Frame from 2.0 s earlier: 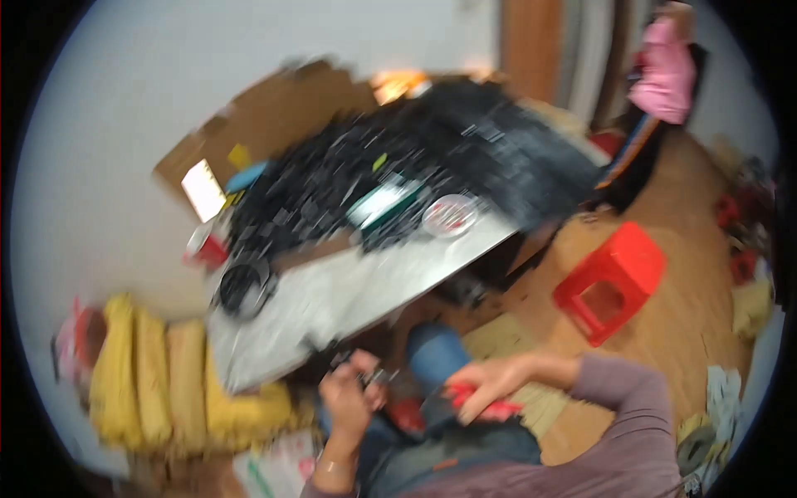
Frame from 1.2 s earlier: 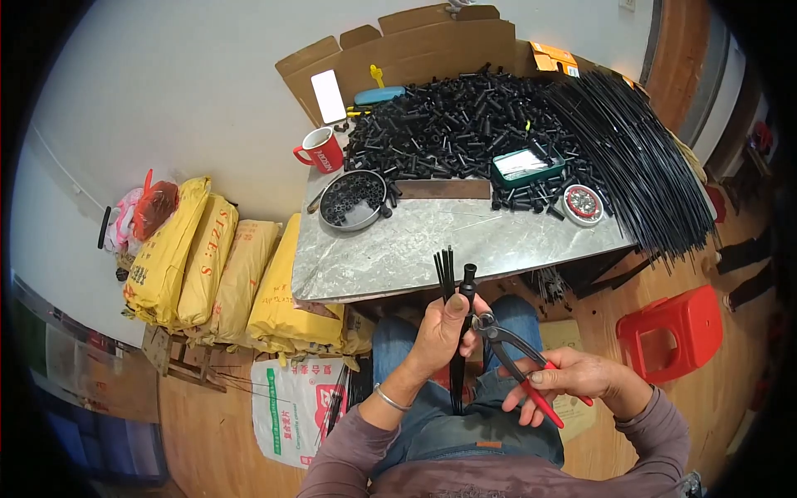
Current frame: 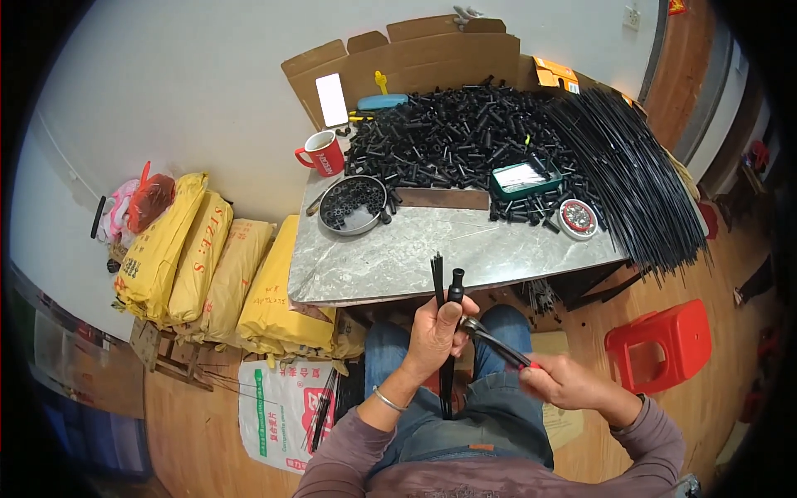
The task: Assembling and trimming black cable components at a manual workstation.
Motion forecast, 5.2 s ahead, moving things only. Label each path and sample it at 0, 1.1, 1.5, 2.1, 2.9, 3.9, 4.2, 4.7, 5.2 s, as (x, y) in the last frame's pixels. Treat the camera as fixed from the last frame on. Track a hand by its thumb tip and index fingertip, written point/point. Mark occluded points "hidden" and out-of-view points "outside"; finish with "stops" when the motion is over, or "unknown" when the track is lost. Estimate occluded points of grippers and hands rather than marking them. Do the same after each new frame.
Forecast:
red-handled pincers: (508, 354) (511, 363) (515, 280) (544, 183) (563, 208) (568, 256) (524, 295) (521, 294) (513, 283)
bundle of black ribs with tubular runner: (447, 334) (458, 329) (437, 316) (438, 310) (435, 316) (457, 332) (457, 340) (458, 337) (477, 340)
left hand: (453, 304)/(475, 313) (458, 299)/(483, 328) (433, 266)/(455, 285) (433, 269)/(453, 287) (421, 263)/(441, 282) (453, 296)/(471, 304) (456, 310)/(474, 305) (465, 305)/(484, 303) (477, 308)/(491, 291)
right hand: (521, 383)/(515, 366) (513, 384)/(509, 402) (527, 292)/(525, 281) (554, 192)/(559, 191) (579, 217)/(579, 219) (546, 257)/(543, 274) (498, 304)/(494, 320) (497, 301)/(485, 312) (501, 288)/(489, 296)

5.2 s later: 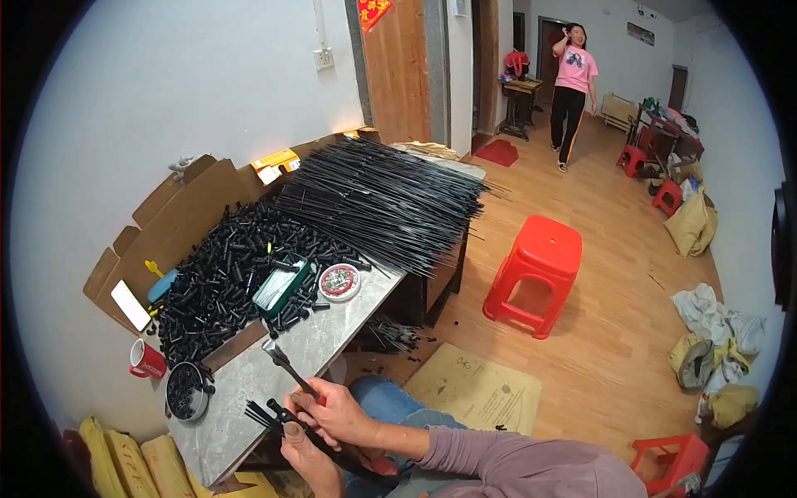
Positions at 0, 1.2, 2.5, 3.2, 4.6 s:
red-handled pincers: (303, 383) (306, 400) hidden (305, 397) (337, 420)
left hand: (281, 425)/(296, 400) (280, 420)/(301, 401) (277, 424)/(300, 400) (280, 423)/(297, 401) (284, 420)/(327, 417)
right hand: (295, 395)/(296, 405) (306, 415)/(310, 421) unknown

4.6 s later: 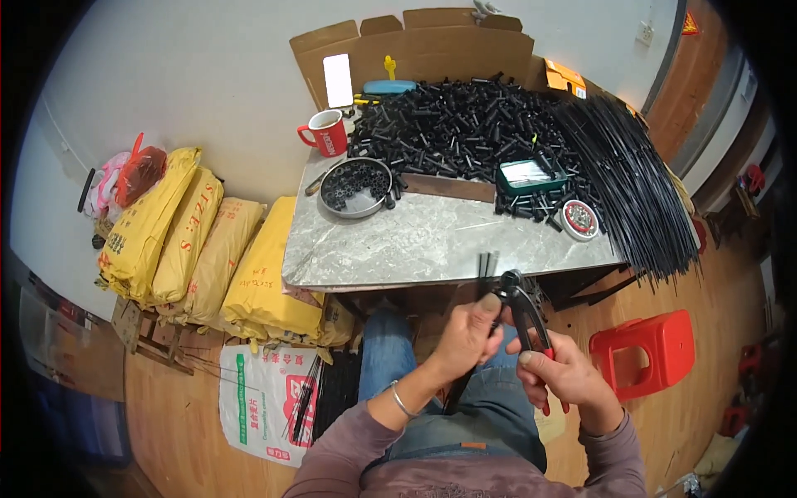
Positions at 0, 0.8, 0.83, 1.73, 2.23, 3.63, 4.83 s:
red-handled pincers: (534, 339) (519, 357) (520, 358) (497, 289) (492, 245) stops
bundle of black ribs with tubular runner: (477, 335) (458, 329) (458, 329) (440, 320) (303, 244) hidden hidden
left hand: (488, 298)/(509, 323) (455, 281)/(483, 316) (454, 280)/(483, 316) (445, 261)/(458, 279) (269, 170)/(301, 220) (452, 312)/(457, 306) (460, 296)/(453, 307)
right hand: (523, 361)/(512, 353) (517, 375)/(515, 372) (515, 376)/(512, 372) (502, 313)/(514, 296) (464, 282)/(471, 267) (441, 340)/(447, 328) (449, 325)/(447, 323)

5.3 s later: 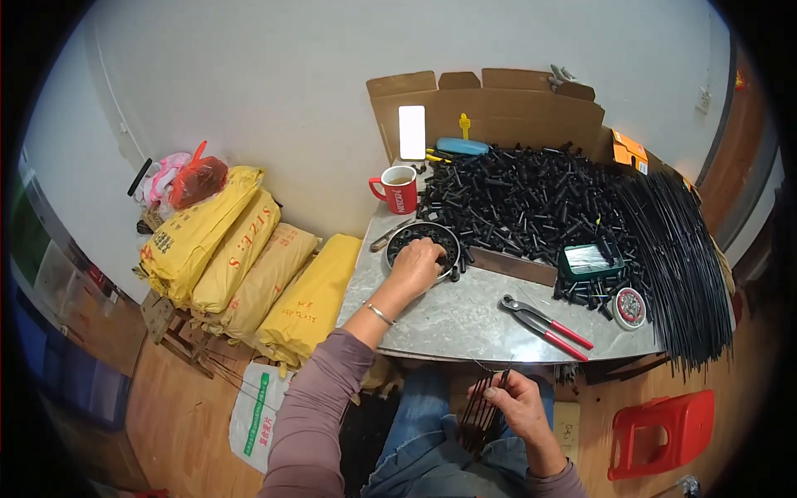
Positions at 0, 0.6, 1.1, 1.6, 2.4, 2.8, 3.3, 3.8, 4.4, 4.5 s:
bundle of black ribs threaded on wire: (482, 411) (494, 398) (500, 410) (501, 410) (510, 412) (511, 415) (519, 421) (500, 421) (499, 419) (490, 417)
small black notched plastic cap: hidden (495, 355) (503, 363) (504, 362) (510, 365) (509, 367) (515, 381) (494, 373) stops
left hand: (437, 263)/(440, 252) (495, 343)/(501, 342) (500, 355)/(510, 354) (499, 354)/(500, 354) (515, 374)/(516, 355) (509, 378)/(511, 355) (503, 387)/(517, 371) (492, 384)/(501, 359) (507, 375)/(501, 364) (503, 377)/(498, 366)
right hand: (488, 389)/(488, 389) (496, 376)/(491, 380) (498, 385)/(493, 389) (498, 386)/(493, 388) (503, 385)/(497, 389) (510, 384)/(504, 390) (507, 399)/(506, 410) (493, 395)/(494, 408) (493, 391)/(492, 394) (494, 393)/(495, 394)

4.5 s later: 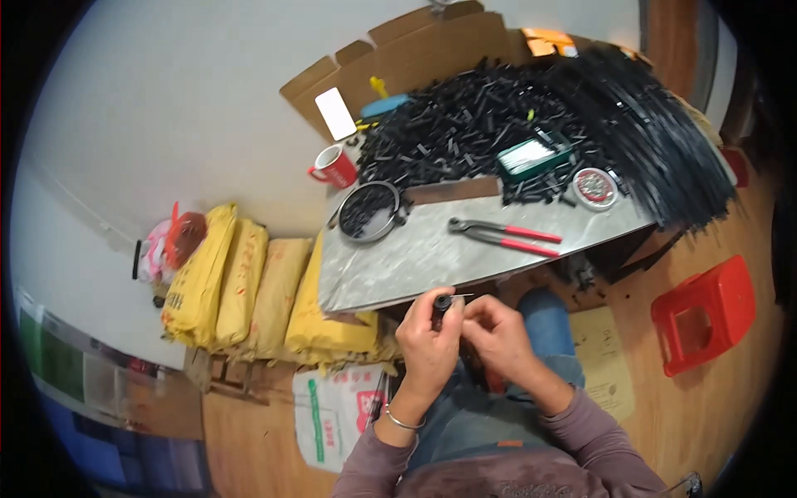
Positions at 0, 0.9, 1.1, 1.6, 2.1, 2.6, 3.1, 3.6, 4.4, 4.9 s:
red-handled pincers: (504, 235) (504, 235) (504, 235) (504, 235) (504, 235) (493, 238) (505, 288) (519, 308) (510, 369) (502, 372)
bundle of black ribs threaded on wire: (461, 346) (455, 363) (455, 364) (449, 367) (452, 363) (441, 372) (433, 363) (447, 366) (445, 373) (440, 377)
small black notched plastic cap: (442, 303) (424, 331) (424, 330) hidden hidden hidden hidden hidden hidden hidden
left hand: (454, 302)/(446, 293) (446, 337)/(442, 333) (446, 336)/(443, 332) (397, 318)/(434, 328) (408, 311)/(439, 330) (402, 316)/(439, 334) (399, 309)/(444, 326) (423, 309)/(457, 325) (408, 320)/(452, 337) (410, 320)/(442, 340)
right hand: (458, 321)/(462, 322) (446, 340)/(454, 346) (445, 343)/(455, 349) (442, 327)/(443, 315) (454, 322)/(455, 337) (494, 247)/(505, 245) (509, 304)/(519, 292) (532, 314)/(514, 307) (514, 383)/(508, 386) (513, 394)/(510, 387)

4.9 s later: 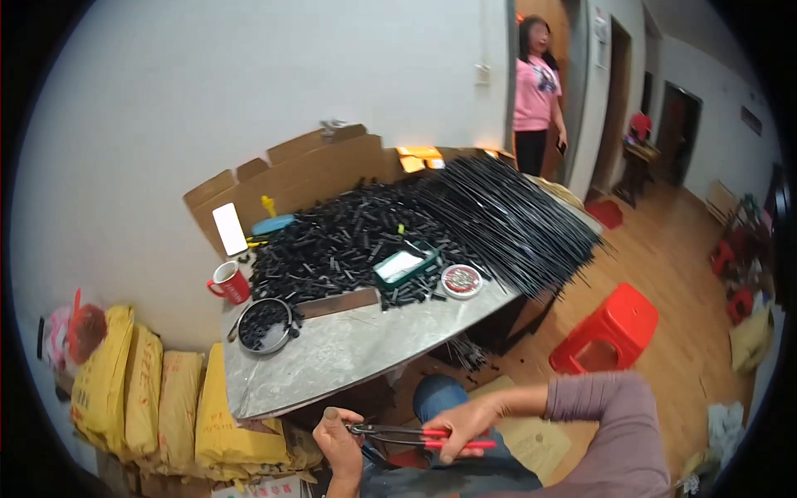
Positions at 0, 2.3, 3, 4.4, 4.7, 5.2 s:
red-handled pincers: (421, 437) (417, 434) (459, 269) (450, 290) (391, 364) (357, 392)
bundle of black ribs threaded on wire: (366, 451) (370, 438) (362, 438) (375, 435) (379, 431) (360, 441)
small black notched plastic cap: hidden hidden hidden (363, 414) (357, 407) (343, 420)
left hand: (328, 405)/(359, 421) (340, 397)/(379, 418) (321, 397)/(359, 412) (346, 413)/(381, 401) (354, 410)/(367, 384) (339, 422)/(343, 398)
right hand: (438, 450)/(433, 447) (419, 448)/(434, 460) (464, 274)/(469, 270) (436, 292)/(443, 302) (376, 370)/(383, 388) (346, 390)/(347, 392)

